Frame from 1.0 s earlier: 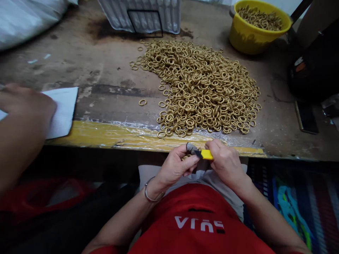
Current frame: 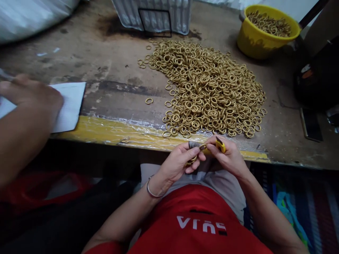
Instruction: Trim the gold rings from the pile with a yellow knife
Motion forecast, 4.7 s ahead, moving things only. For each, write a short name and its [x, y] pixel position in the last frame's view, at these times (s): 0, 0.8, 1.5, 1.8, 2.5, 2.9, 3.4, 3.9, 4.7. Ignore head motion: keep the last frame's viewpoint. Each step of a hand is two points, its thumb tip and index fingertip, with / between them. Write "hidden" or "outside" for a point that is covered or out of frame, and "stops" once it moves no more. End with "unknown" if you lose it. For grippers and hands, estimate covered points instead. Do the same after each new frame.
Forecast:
yellow utility knife: [221, 145] [231, 138] [213, 129] [219, 145] [213, 155] [213, 149] [205, 126] [221, 140] [211, 156]
handful of gold rings: [191, 161] [191, 166] [181, 158] [190, 146] [191, 154] [190, 158] hidden hidden hidden
gold ring: [203, 147] [207, 161] hidden hidden hidden hidden hidden hidden hidden
gold ring: hidden hidden hidden [203, 143] [205, 148] [204, 156] hidden hidden hidden
gold ring: hidden hidden hidden hidden hidden hidden hidden [204, 142] [206, 149]
left hand: [202, 148]/[202, 152] [207, 166]/[202, 170] [189, 144]/[191, 152] [200, 148]/[199, 144] [206, 153]/[203, 157] [207, 165]/[202, 164] [200, 179]/[196, 167] [202, 147]/[201, 145] [209, 155]/[205, 155]
right hand: [208, 145]/[206, 149] [233, 143]/[227, 141] [201, 131]/[203, 136] [208, 142]/[210, 145] [215, 155]/[210, 156] [223, 150]/[218, 150] [204, 127]/[204, 126] [207, 139]/[206, 143] [218, 155]/[211, 153]

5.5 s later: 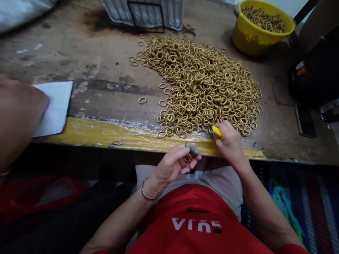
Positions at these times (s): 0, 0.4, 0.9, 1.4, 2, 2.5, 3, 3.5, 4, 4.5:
yellow utility knife: [216, 131] [224, 146] [210, 156] [212, 136] [225, 147] [211, 155] [227, 140] [230, 126] [226, 141] [212, 151]
handful of gold rings: hidden hidden hidden hidden hidden hidden [192, 160] [189, 160] [191, 155] [192, 149]
gold ring: hidden hidden hidden hidden [205, 148] [207, 149] [206, 158] hidden hidden hidden
gold ring: hidden hidden hidden hidden hidden hidden hidden [217, 132] [207, 143] [207, 144]
left hand: [193, 149]/[197, 153] [206, 152]/[204, 154] [206, 155]/[203, 155] [202, 158]/[197, 161] [205, 152]/[207, 157] [209, 155]/[205, 157] [209, 165]/[203, 168] [201, 146]/[199, 153] [209, 146]/[205, 145] [207, 151]/[203, 152]
right hand: [215, 131]/[212, 132] [209, 148]/[209, 154] [216, 155]/[207, 149] [215, 137]/[212, 136] [209, 147]/[207, 151] [219, 155]/[210, 152] [230, 140]/[225, 135] [219, 124]/[218, 127] [209, 141]/[209, 143] [217, 151]/[210, 147]

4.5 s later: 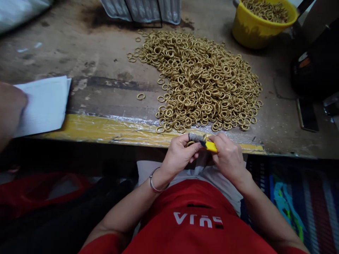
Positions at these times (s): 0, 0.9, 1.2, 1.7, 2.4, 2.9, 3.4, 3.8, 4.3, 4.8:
yellow utility knife: [210, 146] [224, 143] [225, 144] [209, 151] [214, 129] [222, 138] [221, 140] [210, 145] [222, 137] [218, 148]
handful of gold rings: [190, 144] [190, 150] [190, 150] [189, 149] [185, 158] [193, 149] [195, 152] [198, 150] [191, 151] [191, 153]
gold ring: hidden [206, 149] [203, 147] [204, 145] [195, 155] hidden hidden hidden hidden hidden
left hand: [205, 145]/[201, 146] [205, 157]/[200, 153] [200, 147]/[198, 149] [203, 149]/[200, 150] [192, 148]/[195, 149] [204, 139]/[202, 139] [207, 142]/[202, 144] [207, 141]/[203, 142] [201, 145]/[197, 146] [203, 144]/[197, 148]
right hand: [216, 145]/[208, 142] [209, 142]/[206, 141] [207, 148]/[206, 143] [214, 150]/[207, 148] [214, 130]/[214, 132] [210, 139]/[213, 146] [213, 140]/[209, 139] [213, 145]/[209, 144] [211, 139]/[209, 144] [210, 147]/[204, 148]

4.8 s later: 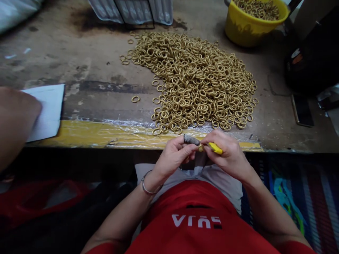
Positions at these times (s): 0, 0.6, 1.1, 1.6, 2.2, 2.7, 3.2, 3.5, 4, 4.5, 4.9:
yellow utility knife: [215, 147] [210, 150] [206, 151] [213, 126] [209, 127] [221, 136] [219, 141] [210, 151] [210, 154] [224, 131] [222, 118]
handful of gold rings: [188, 154] [188, 157] [187, 154] [183, 164] [191, 162] [189, 158] [189, 156] [187, 149] [188, 153] [186, 170] hidden
gold ring: [201, 147] [201, 149] [202, 145] [198, 161] hidden hidden hidden hidden hidden hidden hidden
gold ring: hidden hidden hidden hidden hidden [203, 142] [203, 145] [202, 144] [204, 147] [199, 167] hidden
left hand: [199, 145]/[194, 149] [201, 150]/[199, 154] [200, 150]/[197, 152] [189, 157]/[193, 157] [201, 151]/[205, 157] [202, 147]/[203, 146] [208, 152]/[206, 153] [205, 150]/[200, 152] [205, 155]/[200, 156] [201, 177]/[193, 180] [190, 172]/[190, 164]
right hand: [206, 147]/[200, 148] [211, 150]/[204, 148] [214, 148]/[208, 147] [215, 128]/[215, 129] [209, 129]/[213, 130] [208, 138]/[207, 143] [206, 140]/[203, 144] [214, 150]/[207, 148] [218, 153]/[209, 151] [225, 131]/[220, 128] [220, 118]/[219, 123]

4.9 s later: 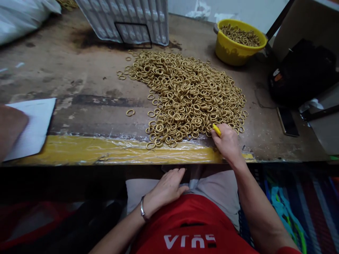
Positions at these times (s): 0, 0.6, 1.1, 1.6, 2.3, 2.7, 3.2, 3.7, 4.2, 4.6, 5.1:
yellow utility knife: [216, 130] [213, 149] [211, 151] [212, 145] [203, 156] [200, 149] [214, 155] [212, 152] [201, 162] [217, 143] [209, 140]
gold ring: hidden [198, 149] [198, 155] [197, 151] [196, 151] [189, 153] hidden hidden hidden hidden hidden
gold ring: hidden hidden hidden hidden hidden hidden [191, 161] [194, 161] [194, 157] [196, 177] hidden
left hand: [186, 186]/[185, 177] [197, 153]/[194, 150] [194, 156]/[199, 154] [198, 155]/[195, 155] [197, 157]/[195, 158] [190, 167]/[190, 164] [188, 170]/[188, 159] [194, 166]/[195, 158] [192, 163]/[194, 156] [194, 179]/[196, 172] [185, 154]/[187, 156]
right hand: [214, 130]/[213, 134] [201, 145]/[205, 151] [199, 150]/[204, 153] [199, 147]/[201, 152] [208, 156]/[204, 155] [212, 148]/[209, 149] [195, 157]/[194, 157] [193, 157]/[192, 158] [205, 161]/[199, 159] [218, 146]/[214, 146] [201, 141]/[202, 146]

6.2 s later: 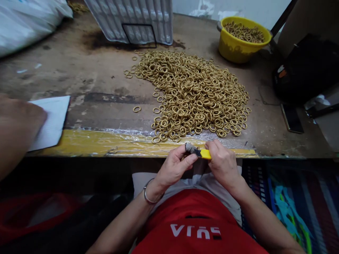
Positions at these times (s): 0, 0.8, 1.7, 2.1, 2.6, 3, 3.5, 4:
yellow utility knife: [204, 153] [231, 136] [208, 148] [232, 133] [216, 146] [216, 150] [214, 152] [205, 158]
handful of gold rings: hidden hidden [189, 150] [185, 164] [190, 160] [185, 157] stops
gold ring: hidden [214, 136] [202, 143] [204, 157] hidden hidden hidden hidden
gold ring: hidden hidden hidden hidden [200, 163] [201, 152] [198, 156] [198, 152]
left hand: [198, 157]/[196, 158] [203, 146]/[199, 150] [201, 148]/[200, 150] [200, 156]/[200, 160] [201, 161]/[201, 151] [202, 158]/[198, 156] [198, 159]/[197, 162] [197, 156]/[194, 158]
right hand: [212, 149]/[207, 149] [219, 135]/[219, 138] [215, 149]/[208, 148] [229, 136]/[227, 140] [202, 157]/[204, 158] [203, 150]/[203, 150] [200, 154]/[195, 153] [213, 158]/[204, 147]

